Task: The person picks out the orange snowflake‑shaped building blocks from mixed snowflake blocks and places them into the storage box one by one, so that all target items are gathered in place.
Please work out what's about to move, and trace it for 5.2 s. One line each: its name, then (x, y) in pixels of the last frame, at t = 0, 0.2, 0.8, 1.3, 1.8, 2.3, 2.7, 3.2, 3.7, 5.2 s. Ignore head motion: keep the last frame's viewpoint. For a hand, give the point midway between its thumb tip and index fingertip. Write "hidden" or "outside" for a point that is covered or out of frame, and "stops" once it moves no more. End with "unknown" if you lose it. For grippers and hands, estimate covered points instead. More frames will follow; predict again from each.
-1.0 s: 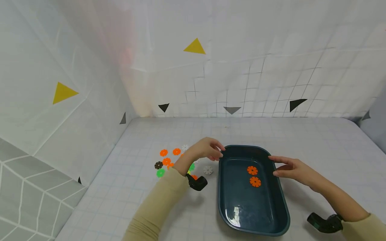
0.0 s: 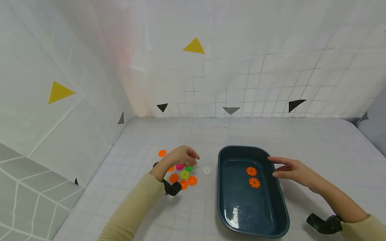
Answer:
orange snowflake block: (192, 181) (192, 181) (192, 181) (193, 180) (192, 181) (192, 181) (191, 181) (193, 178) (194, 175) (211, 165)
left hand: (202, 162) (201, 163) (199, 176) (199, 180) (199, 182) (198, 182) (197, 181) (198, 176) (200, 173) (216, 164)

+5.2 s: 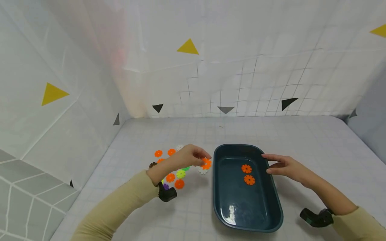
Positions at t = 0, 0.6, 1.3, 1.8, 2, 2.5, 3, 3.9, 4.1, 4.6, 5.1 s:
orange snowflake block: (206, 163) (223, 165) (240, 169) (248, 171) (250, 172) (258, 176) (258, 181) (254, 191) stops
left hand: (211, 162) (229, 163) (246, 166) (254, 169) (256, 170) (263, 174) (264, 178) (259, 187) (257, 187) (250, 187) (250, 187)

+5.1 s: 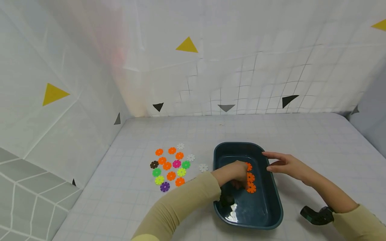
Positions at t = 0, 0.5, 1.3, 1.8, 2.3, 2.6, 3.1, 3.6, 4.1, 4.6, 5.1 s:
left hand: (250, 185) (251, 181) (224, 159) (194, 149) (185, 149) (184, 153) (185, 156) (185, 156) (182, 154) (182, 153) (184, 150)

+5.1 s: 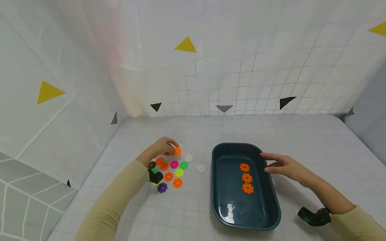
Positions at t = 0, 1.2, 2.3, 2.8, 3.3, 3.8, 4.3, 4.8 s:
orange snowflake block: (177, 151) (191, 148) (215, 157) (224, 162) (236, 169) (247, 176) (254, 185) (254, 192)
left hand: (181, 150) (196, 147) (220, 156) (229, 162) (240, 168) (251, 175) (258, 184) (258, 190)

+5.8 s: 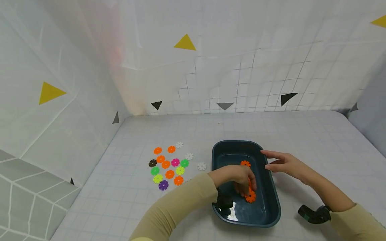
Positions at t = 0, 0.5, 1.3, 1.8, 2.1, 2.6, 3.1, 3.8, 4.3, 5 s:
left hand: (255, 193) (254, 193) (252, 194) (252, 195) (252, 194) (241, 169) (215, 143) (181, 136) (166, 142) (163, 150)

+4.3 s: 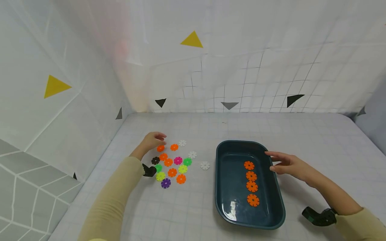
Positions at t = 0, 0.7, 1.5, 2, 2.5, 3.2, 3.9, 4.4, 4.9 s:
orange snowflake block: (160, 148) (160, 147) (160, 148) (160, 147) (160, 146) (163, 147) (171, 147) (180, 147) (190, 150)
left hand: (170, 140) (166, 148) (163, 147) (164, 145) (163, 144) (167, 145) (175, 145) (184, 145) (194, 148)

